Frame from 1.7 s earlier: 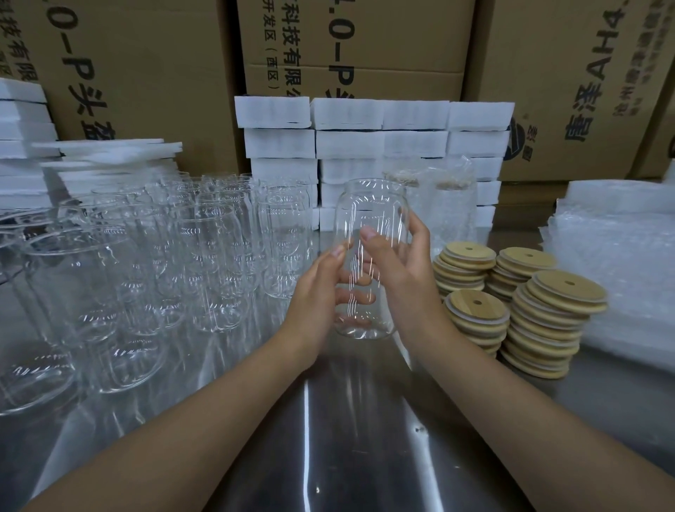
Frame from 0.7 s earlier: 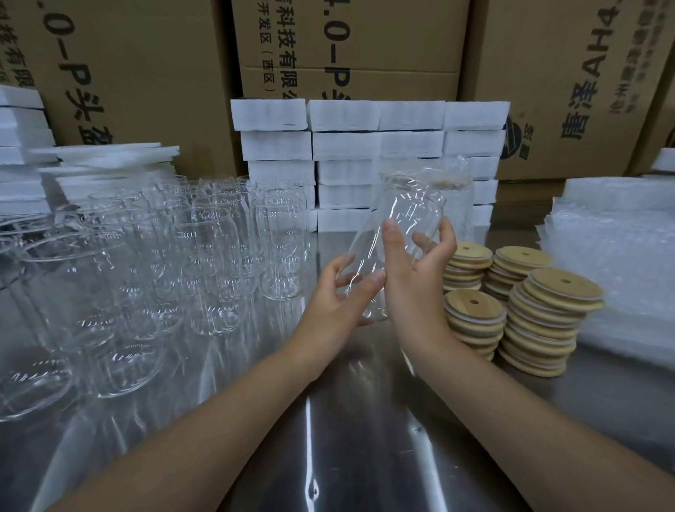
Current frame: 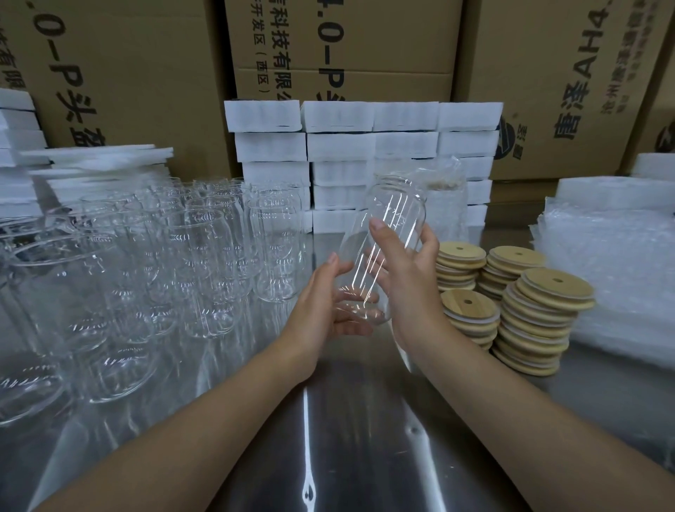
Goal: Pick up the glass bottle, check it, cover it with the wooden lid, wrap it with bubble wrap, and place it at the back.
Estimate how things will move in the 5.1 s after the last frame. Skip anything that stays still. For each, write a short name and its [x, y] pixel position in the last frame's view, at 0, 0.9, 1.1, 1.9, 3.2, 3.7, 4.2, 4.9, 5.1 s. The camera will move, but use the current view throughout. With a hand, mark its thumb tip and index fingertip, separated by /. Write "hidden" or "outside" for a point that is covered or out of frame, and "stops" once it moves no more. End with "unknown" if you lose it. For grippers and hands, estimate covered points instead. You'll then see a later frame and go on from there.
clear glass bottle: [380, 250] [337, 263] [331, 262] [348, 272] [371, 283] [368, 289] stops
round wooden lid: [468, 306] [468, 306] [463, 310] [415, 194] [378, 211] [374, 218] [371, 220] [366, 219] [367, 217]
left hand: [331, 251]/[357, 261] [354, 275]/[341, 263] [356, 272]/[330, 258] [380, 300]/[339, 255] [397, 324]/[360, 258] [393, 319]/[362, 263] [389, 312]/[361, 261] [387, 306]/[360, 259] [383, 301]/[359, 256]
right hand: [364, 223]/[406, 215] [404, 271]/[438, 274] [431, 310]/[454, 287] [404, 184]/[436, 164] [418, 192]/[371, 192] [405, 194]/[367, 197] [394, 200]/[363, 197] [386, 216]/[362, 203] [389, 207]/[362, 194]

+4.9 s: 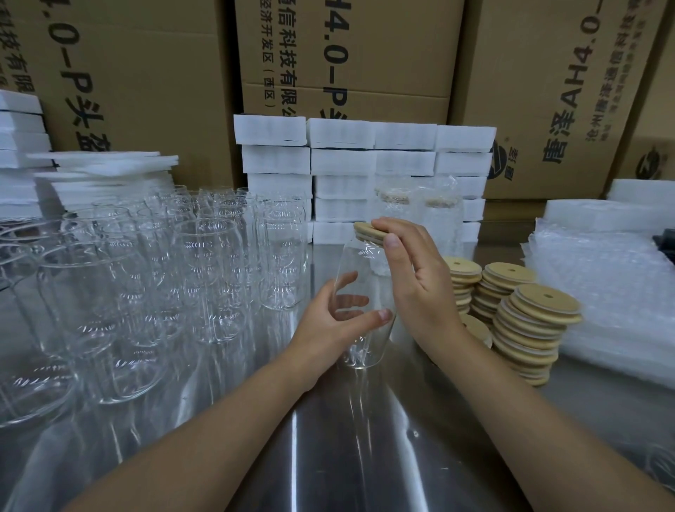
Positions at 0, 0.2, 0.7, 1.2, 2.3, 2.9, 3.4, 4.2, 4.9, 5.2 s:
clear glass bottle: [369, 300] [370, 298] [369, 292] [368, 291] [328, 254] [339, 258] [333, 259] [328, 260] [343, 263] [334, 262]
round wooden lid: [377, 234] [376, 232] [377, 225] [376, 223] [327, 183] [346, 191] [333, 189] [327, 190] [327, 188] [319, 188]
bubble wrap bag: hidden hidden [620, 281] [609, 275] [370, 334] [373, 332] [368, 317] [373, 318] [376, 308] [372, 307]
left hand: [392, 316]/[365, 271] [388, 311]/[363, 268] [386, 307]/[363, 266] [388, 305]/[361, 262] [359, 269]/[310, 225] [376, 280]/[319, 229] [370, 272]/[312, 228] [363, 272]/[310, 228] [367, 277]/[336, 237] [363, 271]/[319, 237]
right hand: [394, 232]/[372, 219] [397, 224]/[371, 210] [542, 238]/[554, 223] [559, 264]/[572, 258] [338, 301]/[334, 297] [357, 347]/[356, 342] [346, 327]/[366, 342] [351, 330]/[370, 338] [360, 308]/[351, 283] [350, 323]/[344, 267]

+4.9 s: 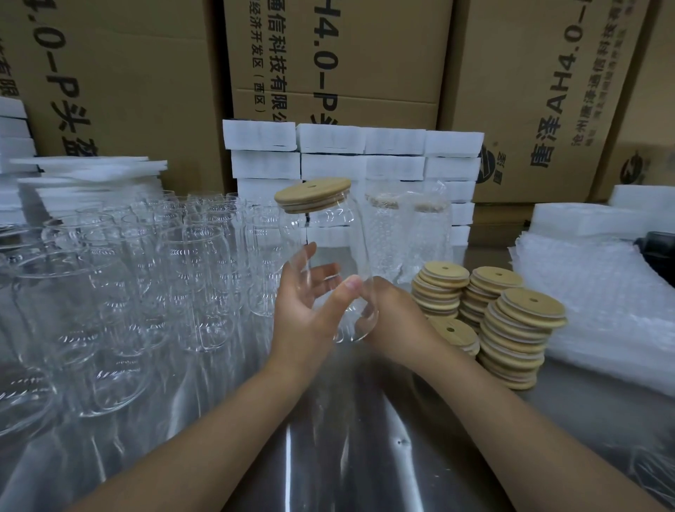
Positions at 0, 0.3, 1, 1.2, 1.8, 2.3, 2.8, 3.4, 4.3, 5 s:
clear glass bottle: [330, 269] [321, 269] [330, 275] [337, 280] [366, 265] [386, 256] [382, 263] [385, 259] [312, 292] [334, 273]
round wooden lid: [312, 194] [305, 195] [331, 208] [343, 213] [394, 209] [430, 203] [405, 205] [422, 201] [281, 233] [332, 208]
bubble wrap bag: [364, 315] [360, 313] [356, 303] [359, 306] [363, 286] [375, 267] [368, 279] [377, 272] [328, 303] [328, 278]
left hand: [354, 284]/[323, 244] [350, 277]/[307, 243] [365, 290]/[307, 245] [367, 293]/[312, 246] [331, 270]/[332, 249] [331, 282]/[340, 289] [311, 280]/[319, 259] [375, 322]/[352, 239] [335, 267]/[270, 238] [333, 268]/[282, 224]
right hand: [349, 314]/[340, 289] [339, 329]/[332, 273] [363, 284]/[347, 272] [379, 262]/[350, 269] [337, 271]/[375, 250] [359, 252]/[402, 236] [345, 265]/[393, 241] [360, 250]/[392, 240] [340, 284]/[337, 256] [310, 319]/[341, 262]

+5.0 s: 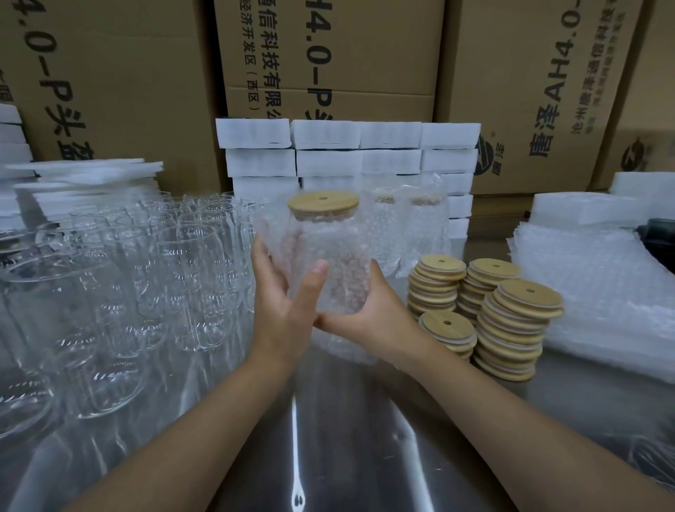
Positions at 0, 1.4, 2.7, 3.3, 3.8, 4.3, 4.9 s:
clear glass bottle: [327, 269] [352, 273] [345, 279] [386, 219] [326, 228] stops
round wooden lid: [324, 204] [362, 212] [349, 236] [414, 187] [332, 204] [335, 195] [328, 196]
bubble wrap bag: [322, 274] [352, 243] [342, 269] [382, 197] [323, 221] stops
left hand: [325, 264]/[274, 221] [378, 321]/[326, 250] [374, 312]/[343, 262] [376, 328]/[317, 260] [379, 367]/[384, 315] [381, 367]/[384, 329] [382, 368]/[382, 335]
right hand: [304, 316]/[336, 257] [324, 284]/[376, 227] [325, 279]/[377, 206] [371, 193]/[419, 188] [315, 218]/[335, 215] [350, 229]/[336, 196] [336, 228]/[344, 195]

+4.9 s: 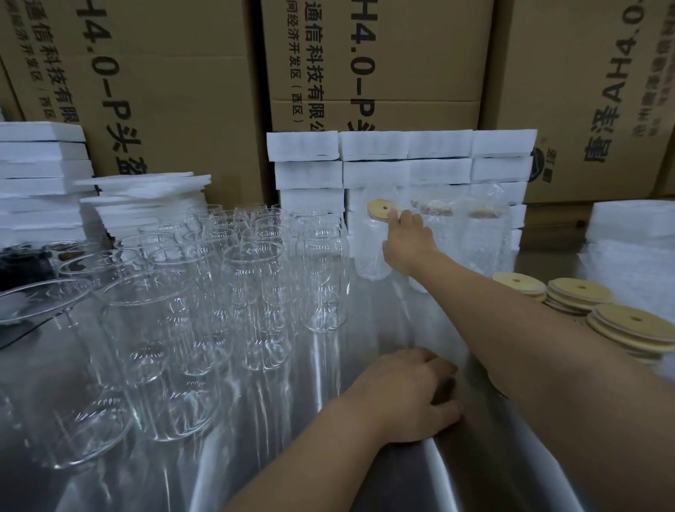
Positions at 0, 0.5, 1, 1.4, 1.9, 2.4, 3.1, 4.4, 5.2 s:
clear glass bottle: [376, 241] [370, 235] [378, 233] [387, 232] stops
clear glass bottle: [322, 272] [322, 272] [322, 272] [322, 272] [322, 273] [391, 277] [400, 289] [402, 311] [388, 288]
left hand: [459, 399]/[453, 360] [459, 399]/[452, 360] [459, 399]/[450, 361] [456, 399]/[450, 359] [462, 397]/[452, 370] [450, 381]/[441, 385] [418, 352]/[357, 277] [417, 353]/[370, 270] [423, 335]/[369, 274]
right hand: [389, 242]/[398, 208] [376, 251]/[392, 213] [374, 251]/[384, 226] [359, 234]/[356, 224] [315, 269]/[329, 232] [386, 298]/[416, 296] [393, 308]/[441, 256] [432, 283]/[441, 279] [427, 289]/[427, 248]

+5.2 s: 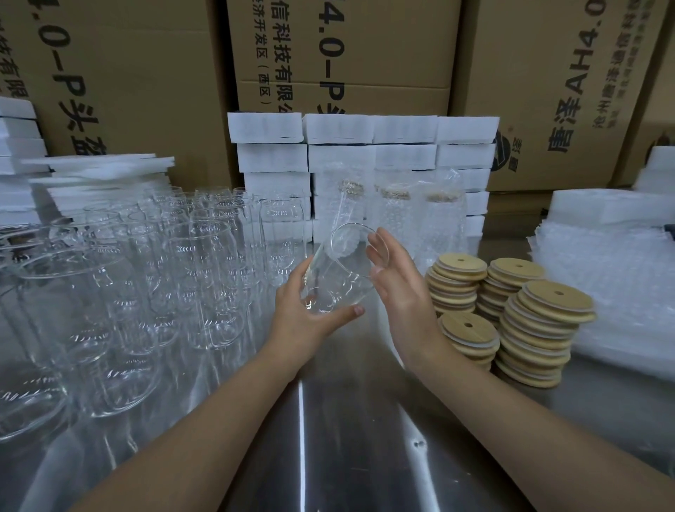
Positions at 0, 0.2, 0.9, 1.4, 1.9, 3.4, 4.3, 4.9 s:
clear glass bottle: [344, 269] [336, 264] [335, 289] [340, 289] [354, 294] [348, 263] [378, 276] [388, 273]
left hand: [366, 311]/[319, 254] [364, 304]/[320, 251] [304, 252]/[354, 292] [313, 256]/[378, 301] [329, 259]/[382, 319] [327, 261]/[356, 261] [349, 271]/[374, 281] [384, 290]/[361, 268]
right hand: [369, 267]/[371, 227] [358, 263]/[372, 224] [330, 298]/[328, 256] [309, 319]/[333, 247] [327, 291]/[346, 252] [360, 260]/[365, 233] [378, 246]/[405, 220] [384, 250]/[433, 226]

